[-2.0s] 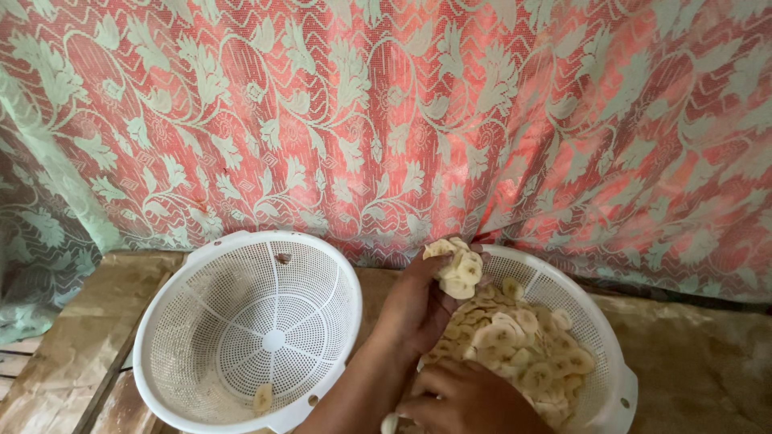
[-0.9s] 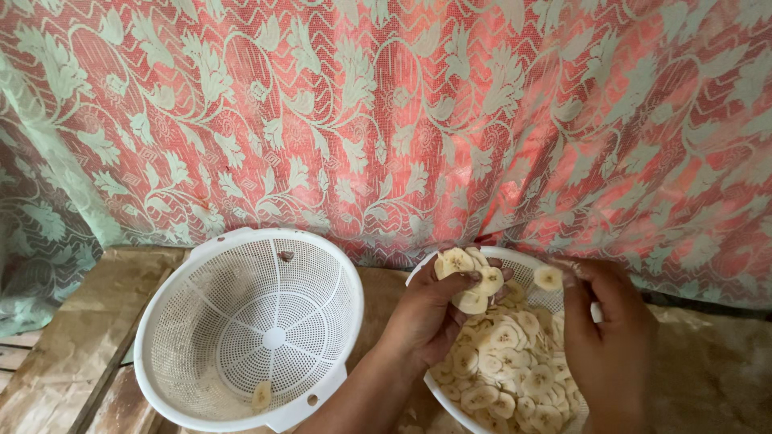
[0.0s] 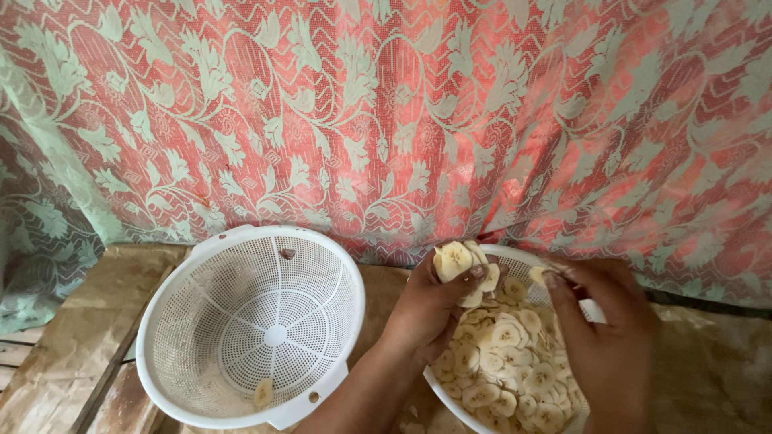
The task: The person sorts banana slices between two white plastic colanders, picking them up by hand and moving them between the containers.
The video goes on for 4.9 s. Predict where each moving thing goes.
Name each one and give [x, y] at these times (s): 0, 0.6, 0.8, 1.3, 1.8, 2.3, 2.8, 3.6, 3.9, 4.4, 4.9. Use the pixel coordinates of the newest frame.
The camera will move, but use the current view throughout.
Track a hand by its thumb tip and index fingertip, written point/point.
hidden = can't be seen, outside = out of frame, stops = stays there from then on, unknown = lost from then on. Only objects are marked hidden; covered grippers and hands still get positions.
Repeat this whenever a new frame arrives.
handful of banana slices: [464, 269] [464, 269] [460, 268] [471, 278] [492, 309] [491, 321] [492, 316] [483, 311] [481, 316] [481, 314] [484, 304]
banana slice: hidden hidden [502, 285] [559, 273] hidden hidden hidden hidden hidden hidden hidden
left hand: [479, 271]/[477, 252] [482, 277]/[478, 253] [482, 273]/[478, 255] [466, 285]/[482, 240] [489, 301]/[510, 272] [494, 310]/[518, 288] [494, 303]/[515, 286] [479, 270]/[503, 275] [475, 270]/[500, 275] stops
right hand: [553, 282]/[560, 258] [506, 308]/[504, 284] [516, 297]/[521, 276] [586, 282]/[591, 260] [521, 302]/[511, 268] [512, 315]/[500, 281] [565, 276]/[569, 265] [483, 318]/[487, 284] [491, 305]/[491, 283] [502, 309]/[491, 280] [529, 281]/[525, 255]

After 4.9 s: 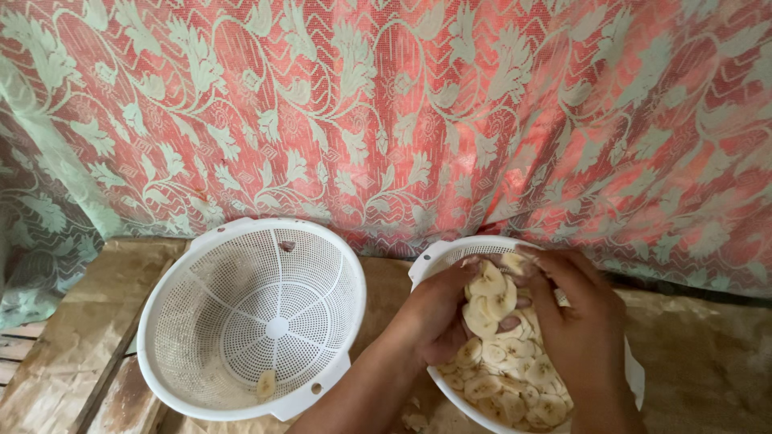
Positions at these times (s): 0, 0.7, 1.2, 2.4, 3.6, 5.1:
handful of banana slices: [487, 298] [474, 290] [481, 294] [460, 279] [454, 271] [468, 276]
left hand: [476, 263]/[507, 265] [468, 267]/[488, 246] [476, 271]/[500, 253] [479, 268]/[480, 259] [461, 255]/[466, 251] [481, 279]/[486, 244]
right hand: [533, 275]/[529, 248] [482, 307]/[480, 277] [504, 290]/[497, 261] [509, 291]/[512, 255] [560, 264]/[579, 248] [496, 294]/[491, 263]

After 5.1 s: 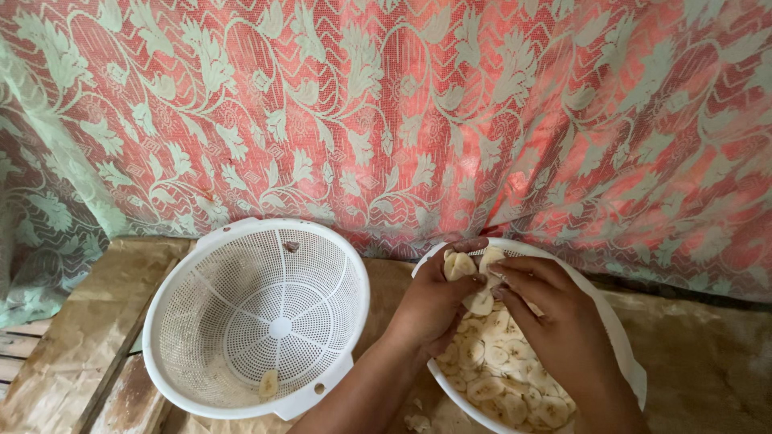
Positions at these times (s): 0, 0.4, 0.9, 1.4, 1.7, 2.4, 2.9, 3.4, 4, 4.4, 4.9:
handful of banana slices: [470, 277] [459, 268] [468, 278] [459, 271] [451, 265] [467, 279] [468, 277] [465, 273] [461, 274] stops
banana slice: hidden hidden [507, 278] [539, 277] [544, 262] hidden hidden hidden hidden hidden hidden
left hand: [483, 280]/[488, 246] [489, 277]/[487, 246] [491, 287]/[491, 259] [490, 284]/[484, 265] [483, 272]/[476, 258] [468, 276]/[475, 251] [485, 290]/[484, 248] [489, 281]/[489, 253] [497, 287]/[490, 261] [489, 285]/[490, 265] [482, 280]/[486, 261]
right hand: [498, 295]/[494, 265] [506, 293]/[507, 262] [514, 289]/[516, 261] [530, 289]/[535, 263] [539, 270]/[562, 268] [557, 261]/[553, 251] [512, 304]/[494, 273] [541, 267]/[540, 250] [520, 297]/[502, 272] [526, 289]/[515, 264] [531, 282]/[536, 258]

